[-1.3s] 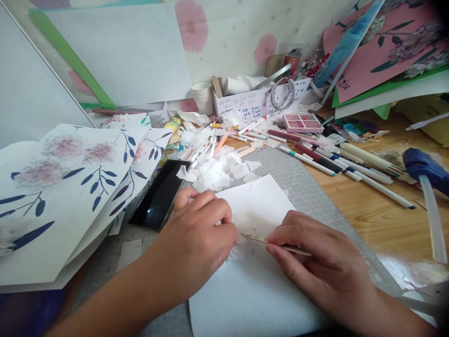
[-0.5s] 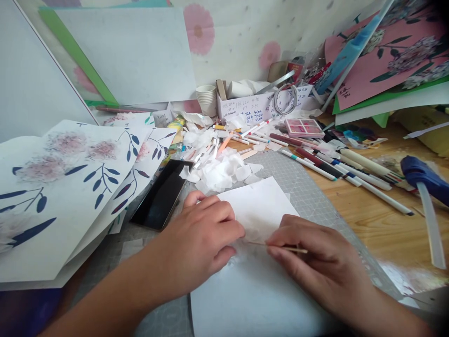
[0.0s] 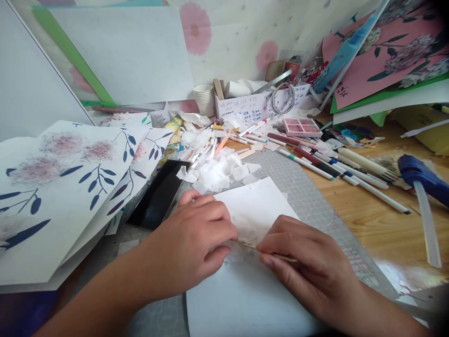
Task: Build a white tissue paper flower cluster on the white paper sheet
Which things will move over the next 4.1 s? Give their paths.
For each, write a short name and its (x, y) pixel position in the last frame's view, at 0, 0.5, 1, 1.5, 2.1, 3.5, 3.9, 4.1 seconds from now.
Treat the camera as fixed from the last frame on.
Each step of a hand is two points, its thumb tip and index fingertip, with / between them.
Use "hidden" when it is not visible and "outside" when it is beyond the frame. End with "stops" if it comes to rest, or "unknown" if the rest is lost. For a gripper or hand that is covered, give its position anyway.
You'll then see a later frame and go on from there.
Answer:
thin wooden craft stick: (267, 252) (270, 245) (266, 253) (267, 255) (267, 252) hidden (285, 229) (282, 232)
small white tissue piece: hidden hidden hidden (235, 167) (238, 239) (229, 233) (247, 236) (244, 240)
left hand: (223, 242)/(229, 251) (220, 247)/(222, 266) (220, 193)/(227, 193) (235, 168)/(237, 173) (234, 228)/(230, 238) (223, 232)/(227, 234) (227, 248)/(245, 239) (228, 252)/(240, 249)
right hand: (267, 255)/(260, 261) (271, 249)/(262, 256) (266, 255)/(261, 266) (269, 259)/(267, 273) (267, 254)/(259, 263) (244, 232)/(244, 245) (280, 227)/(282, 232) (273, 229)/(275, 238)

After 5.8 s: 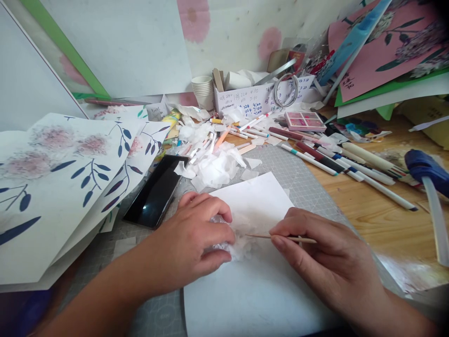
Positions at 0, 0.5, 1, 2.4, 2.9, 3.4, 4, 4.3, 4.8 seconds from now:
thin wooden craft stick: (279, 238) (278, 236) (280, 234) (274, 247) (279, 246) (283, 237) (285, 241) (285, 239) (303, 236)
small white tissue piece: hidden hidden hidden hidden hidden hidden (233, 169) (222, 172) (246, 236)
left hand: (223, 246)/(228, 250) (234, 238)/(241, 240) (236, 226)/(242, 238) (227, 238)/(236, 248) (229, 244)/(230, 255) (220, 197)/(224, 199) (237, 174)/(225, 168) (224, 173)/(225, 177) (239, 227)/(234, 238)
right hand: (277, 235)/(276, 248) (274, 233)/(274, 244) (275, 232)/(276, 244) (268, 245)/(266, 257) (274, 242)/(272, 259) (278, 232)/(279, 248) (284, 241)/(283, 256) (283, 237)/(282, 252) (296, 231)/(298, 246)

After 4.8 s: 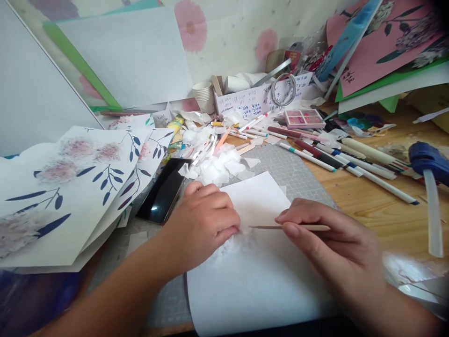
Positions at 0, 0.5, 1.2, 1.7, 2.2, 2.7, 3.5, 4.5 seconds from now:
thin wooden craft stick: (290, 227) (265, 230) (278, 232) (266, 223) (262, 235) (263, 240) (262, 241) (282, 236)
left hand: (236, 222)/(232, 232) (231, 227)/(229, 232) (227, 233)/(230, 237) (225, 240)/(229, 248) (222, 247)/(226, 253) (223, 247)/(226, 249) (235, 185)/(240, 178) (223, 222)/(228, 235)
right hand: (285, 223)/(285, 236) (264, 230)/(261, 241) (271, 229)/(271, 240) (264, 224)/(263, 233) (258, 235)/(254, 242) (259, 242)/(255, 251) (264, 242)/(258, 253) (280, 234)/(278, 245)

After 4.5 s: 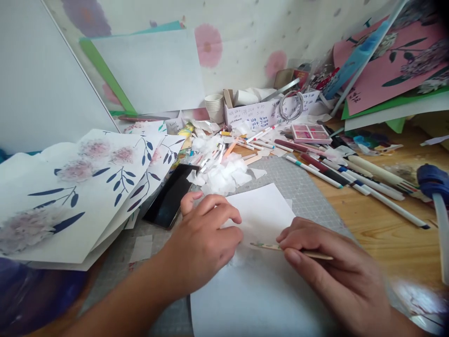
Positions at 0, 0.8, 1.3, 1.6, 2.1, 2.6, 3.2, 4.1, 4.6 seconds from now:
thin wooden craft stick: (290, 250) (267, 255) (275, 247) (271, 251) (267, 249) (274, 251) (284, 254) (294, 242) (270, 246)
left hand: (231, 231)/(234, 245) (235, 235)/(235, 238) (231, 235)/(235, 245) (231, 241)/(233, 245) (232, 243)/(230, 243) (229, 188)/(234, 187) (250, 169)/(253, 174) (226, 230)/(230, 244) (225, 228)/(231, 241)
right hand: (289, 248)/(287, 258) (265, 247)/(259, 260) (272, 248)/(267, 257) (267, 250)/(263, 260) (264, 248)/(261, 258) (278, 249)/(278, 266) (287, 248)/(286, 265) (287, 241)/(287, 251) (269, 246)/(263, 253)

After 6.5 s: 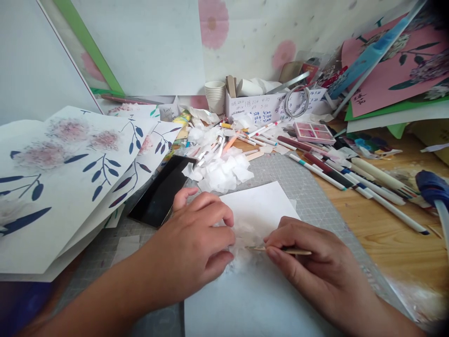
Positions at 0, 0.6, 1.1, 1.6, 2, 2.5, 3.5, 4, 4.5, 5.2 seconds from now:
thin wooden craft stick: (279, 250) (277, 247) (274, 245) (259, 239) (287, 223) (283, 241) (253, 233) (275, 231) (301, 228) (257, 246)
left hand: (230, 243)/(224, 254) (231, 240)/(233, 243) (229, 237)/(230, 241) (217, 233)/(220, 234) (211, 223)/(213, 231) (207, 214)/(211, 221) (226, 268)/(227, 240) (216, 266)/(218, 230) (224, 271)/(229, 240) (224, 268)/(228, 232)
right hand: (269, 245)/(270, 262) (268, 245)/(270, 260) (267, 244)/(264, 254) (249, 235)/(253, 249) (282, 219)/(282, 223) (277, 239)/(276, 242) (246, 231)/(248, 240) (223, 229)/(234, 242) (291, 223)/(285, 228) (251, 245)/(240, 249)

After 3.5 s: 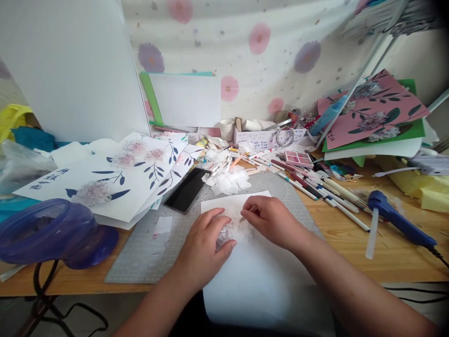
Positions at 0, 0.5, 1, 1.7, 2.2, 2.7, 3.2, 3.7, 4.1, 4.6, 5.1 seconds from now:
thin wooden craft stick: (247, 214) (260, 212) (274, 209) (249, 221) (256, 217) (252, 223) (260, 222) (259, 221) (263, 217) (253, 219) (261, 219)
left hand: (229, 239)/(231, 222) (222, 238)/(225, 216) (228, 241)/(232, 223) (228, 241)/(232, 219) (225, 246)/(236, 229) (225, 244)/(232, 226) (226, 247)/(237, 228) (227, 247)/(235, 230) (227, 243)/(232, 224) stops
right hand: (243, 212)/(244, 219) (229, 214)/(235, 224) (267, 204)/(267, 212) (245, 218)/(239, 224) (250, 217)/(249, 221) (249, 226)/(245, 227) (256, 221)/(253, 227) (255, 222)/(250, 225) (259, 221)/(252, 217) (249, 222)/(245, 224) (255, 218)/(254, 225)

